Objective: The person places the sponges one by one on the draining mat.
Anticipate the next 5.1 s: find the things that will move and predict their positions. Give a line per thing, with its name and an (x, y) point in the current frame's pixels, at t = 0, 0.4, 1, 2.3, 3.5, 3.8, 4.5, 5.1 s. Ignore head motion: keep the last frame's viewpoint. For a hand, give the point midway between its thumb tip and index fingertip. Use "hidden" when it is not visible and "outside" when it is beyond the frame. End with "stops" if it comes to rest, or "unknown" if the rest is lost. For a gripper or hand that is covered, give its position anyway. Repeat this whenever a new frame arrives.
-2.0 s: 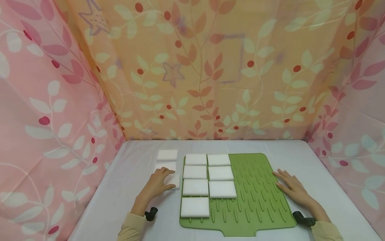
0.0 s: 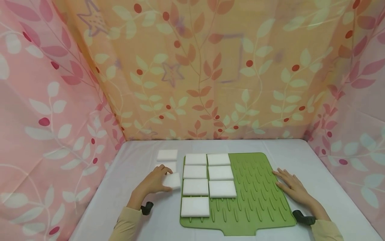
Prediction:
white rectangular sponge: (170, 181) (176, 179) (188, 180) (220, 198) (233, 204) (234, 206) (229, 209) (227, 208)
left hand: (171, 183) (176, 181) (190, 183) (222, 200) (235, 205) (237, 208) (233, 211) (224, 204)

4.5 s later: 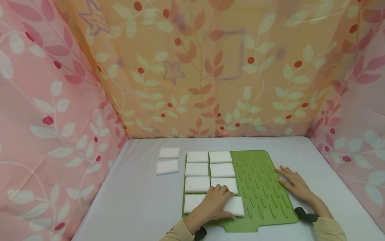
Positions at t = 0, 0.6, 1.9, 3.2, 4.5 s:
white rectangular sponge: (168, 167) (168, 167) (168, 167) (169, 166) (192, 159)
left hand: (235, 208) (226, 201) (174, 171) (166, 168) (190, 161)

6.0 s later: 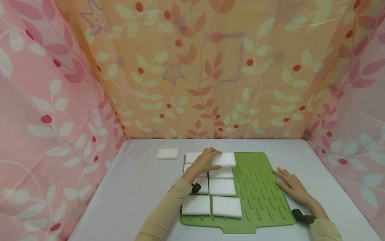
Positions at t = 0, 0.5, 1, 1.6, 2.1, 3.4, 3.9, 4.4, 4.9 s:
white rectangular sponge: (224, 159) (236, 160) (247, 162) (249, 167) stops
left hand: (221, 161) (234, 161) (245, 164) (248, 167) (247, 167) (224, 160) (204, 157) (187, 155) (174, 154)

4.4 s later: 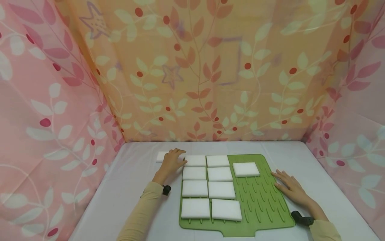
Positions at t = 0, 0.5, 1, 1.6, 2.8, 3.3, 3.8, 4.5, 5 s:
white rectangular sponge: (164, 156) (164, 156) (169, 156) (170, 156) (188, 156) (201, 160) (210, 162) (226, 168) (240, 176)
left hand: (186, 158) (173, 157) (168, 157) (169, 157) (189, 158) (202, 161) (211, 164) (228, 171) (241, 178)

